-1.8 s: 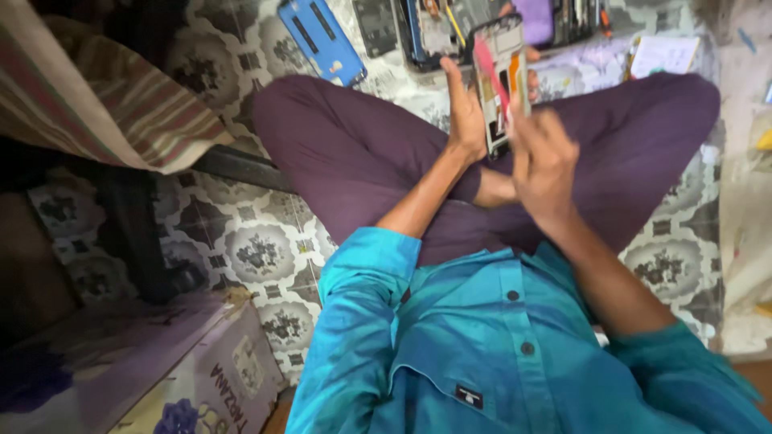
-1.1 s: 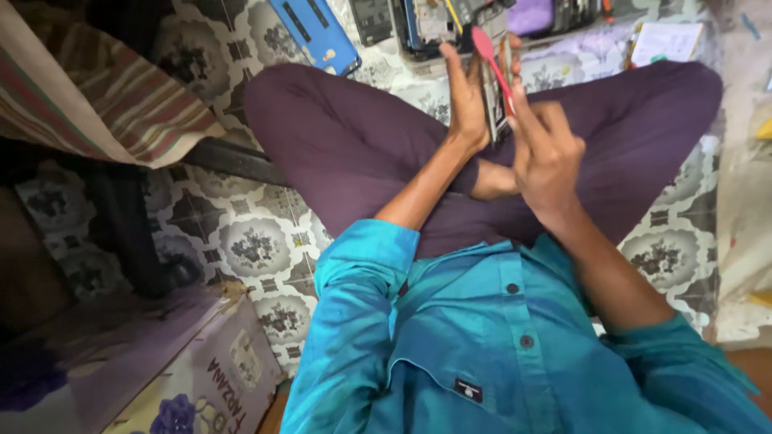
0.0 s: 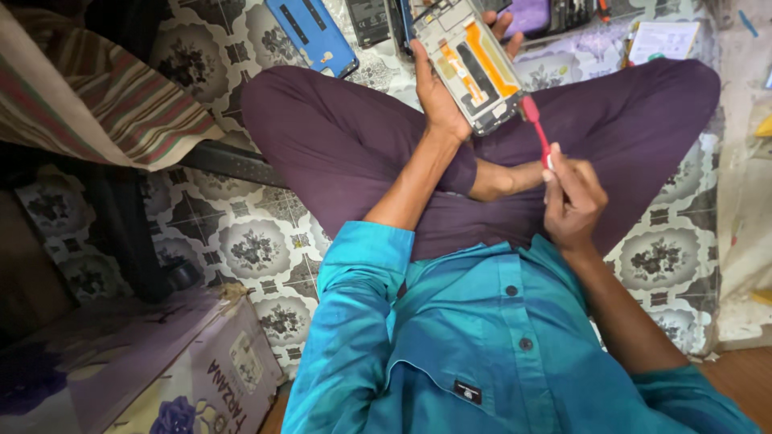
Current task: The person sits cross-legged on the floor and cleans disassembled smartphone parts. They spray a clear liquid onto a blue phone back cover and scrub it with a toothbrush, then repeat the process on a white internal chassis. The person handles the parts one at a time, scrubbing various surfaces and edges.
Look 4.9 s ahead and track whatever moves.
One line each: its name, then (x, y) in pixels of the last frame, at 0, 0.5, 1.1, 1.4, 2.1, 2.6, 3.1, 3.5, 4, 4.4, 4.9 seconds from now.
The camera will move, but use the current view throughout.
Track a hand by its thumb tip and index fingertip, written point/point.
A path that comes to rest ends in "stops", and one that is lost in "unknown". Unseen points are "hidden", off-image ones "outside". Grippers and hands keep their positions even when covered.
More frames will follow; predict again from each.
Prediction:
black-edged phone frame with orange cable: (469, 64) (501, 78) (512, 97) (511, 92) (509, 79) (491, 74) (468, 68) (471, 64) (474, 59) (491, 65) (492, 71)
pink toothbrush: (542, 137) (551, 88) (542, 68) (513, 78) (523, 80) (505, 142) (543, 140) (520, 141) (504, 155) (516, 77) (491, 70)
left hand: (409, 40)/(485, 20) (445, 39)/(529, 31) (471, 48)/(537, 37) (470, 46)/(539, 31) (463, 44)/(531, 30) (441, 37)/(517, 27) (415, 38)/(484, 17) (416, 38)/(482, 12) (420, 35)/(491, 17) (433, 41)/(501, 16) (444, 48)/(492, 14)
right hand: (548, 170)/(553, 146) (561, 127)/(565, 97) (556, 109)/(559, 76) (538, 127)/(537, 92) (549, 126)/(547, 93) (534, 168)/(528, 143) (543, 180)/(541, 156) (530, 180)/(518, 163) (527, 182)/(519, 161) (534, 132)/(533, 104) (522, 108)/(512, 94)

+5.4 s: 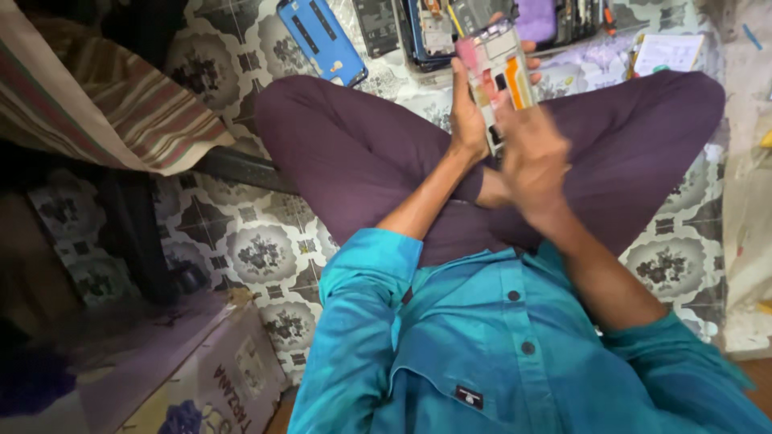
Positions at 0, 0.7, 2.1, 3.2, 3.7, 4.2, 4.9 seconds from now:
black-edged phone frame with orange cable: (499, 82) (494, 86) (501, 90) (491, 88) (352, 37) (348, 30) (348, 30)
pink toothbrush: (481, 84) (523, 91) (524, 64) (578, 25) (573, 46) stops
left hand: (452, 61)/(506, 36) (443, 55)/(499, 29) (449, 54)/(517, 41) (443, 52)/(509, 41) (328, 5)/(322, 2) unknown
right hand: (512, 122)/(509, 95) (530, 139)/(523, 125) (546, 109)/(543, 74) (576, 76)/(574, 58) (572, 73)/(576, 53) stops

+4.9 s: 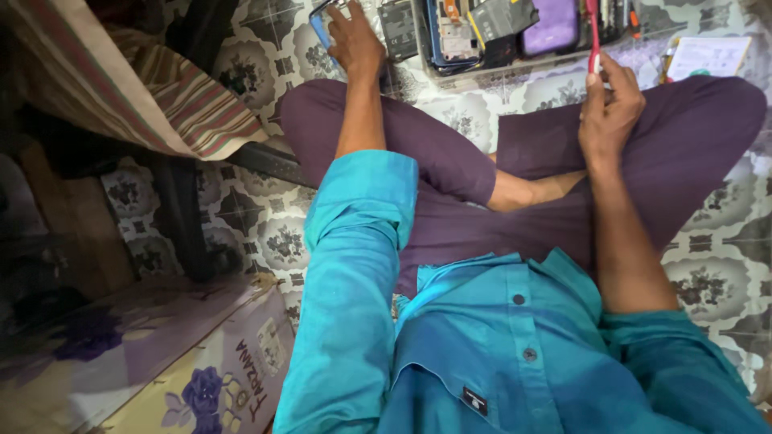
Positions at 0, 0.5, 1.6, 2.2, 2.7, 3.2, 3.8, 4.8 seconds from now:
pink toothbrush: (595, 40) (596, 42) (607, 35) (488, 35) (476, 19) (474, 14) (560, 19) (581, 31)
white phone chassis with orange cable: (456, 28) (461, 23) (450, 4) (527, 82) (521, 69) (516, 60) (537, 101) (530, 109)
clear spray bottle with green label: hidden hidden hidden hidden hidden (669, 32) (613, 118) (681, 111)
left hand: (370, 37)/outside (444, 10)/outside outside (513, 64)/(521, 66) (526, 72)/(528, 48) (504, 64)/(520, 36) (530, 98)/(553, 89) (524, 102)/(532, 98)
right hand: (590, 73)/(597, 55) (585, 76)/(595, 57) (602, 65)/(592, 58) (553, 88)/(545, 83) unknown

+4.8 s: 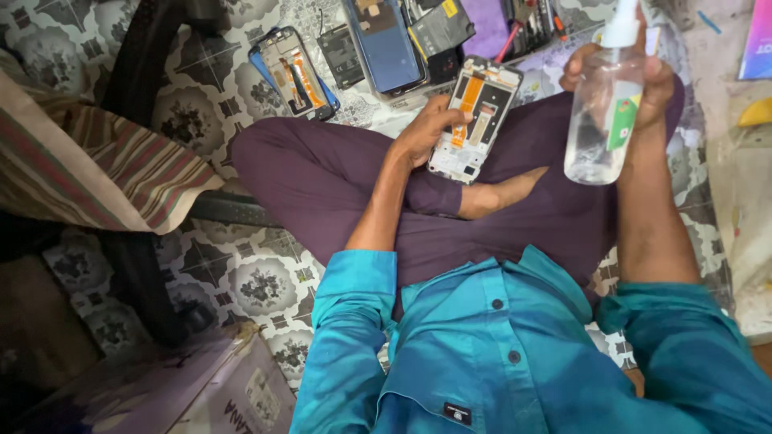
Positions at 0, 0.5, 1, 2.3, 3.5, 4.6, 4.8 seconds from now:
clear spray bottle with green label: (607, 106) (598, 114) (575, 104) (570, 111) (552, 107) (575, 94) (576, 94)
right hand: (654, 59)/(630, 7) (622, 82)/(600, 20) (542, 94)/(578, 24) (547, 115)/(584, 14) (527, 113)/(581, 17) (532, 88)/(534, 24) (531, 88)/(530, 27)

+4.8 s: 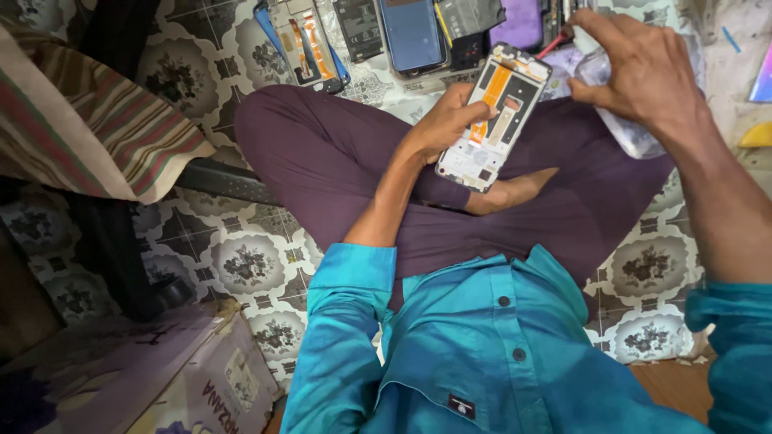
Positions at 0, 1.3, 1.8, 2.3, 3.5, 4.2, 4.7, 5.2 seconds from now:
pink toothbrush: (549, 47) (550, 46) (534, 32) (530, 22) (501, 101) (497, 75) (487, 88) (465, 92)
white phone chassis with orange cable: (495, 118) (496, 115) (491, 109) (491, 104) (473, 80) stops
left hand: (492, 111)/(502, 108) (495, 110)/(503, 109) (491, 102)/(498, 100) (489, 95)/(496, 94) (425, 50)/(492, 37) (420, 54)/(490, 31) stops

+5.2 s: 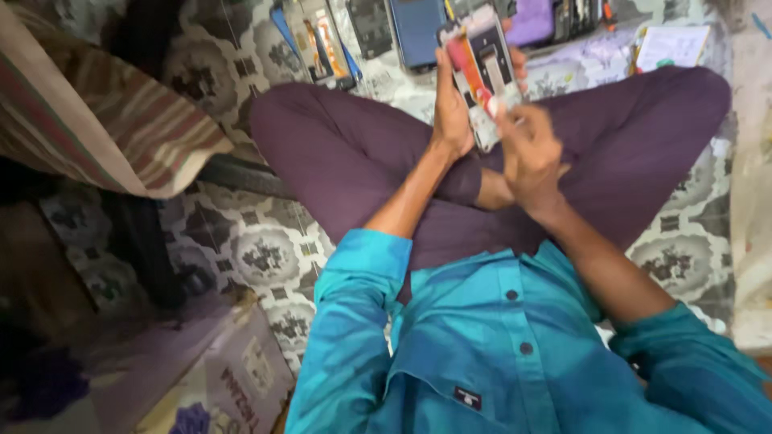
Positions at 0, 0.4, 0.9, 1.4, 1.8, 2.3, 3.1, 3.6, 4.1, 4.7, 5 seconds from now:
pink toothbrush: (480, 88) (497, 64) (481, 119) (518, 110) (496, 140) (524, 110) (497, 140) (482, 141) (492, 83) (489, 100) (509, 50)
white phone chassis with orange cable: (484, 78) (489, 76) (472, 70) (454, 67) (446, 60) (443, 59) (439, 59) (446, 59) (462, 61) (463, 60) (478, 62)
left hand: (435, 52)/(505, 29) (441, 53)/(507, 33) (421, 43)/(491, 17) (400, 41)/(469, 4) (386, 43)/outside (381, 45)/(449, 6) (380, 46)/(438, 5) (391, 48)/(452, 4) (408, 38)/(471, 6) (409, 43)/(476, 4) (422, 47)/(487, 10)
right hand: (516, 122)/(511, 104) (523, 112)/(519, 93) (519, 145)/(516, 140) (526, 155)/(520, 140) (529, 168)/(520, 156) (528, 160)/(524, 145) (527, 172)/(518, 157) (507, 163)/(501, 145) (520, 137)/(511, 115) (521, 135)/(514, 119) (522, 106)/(515, 96)

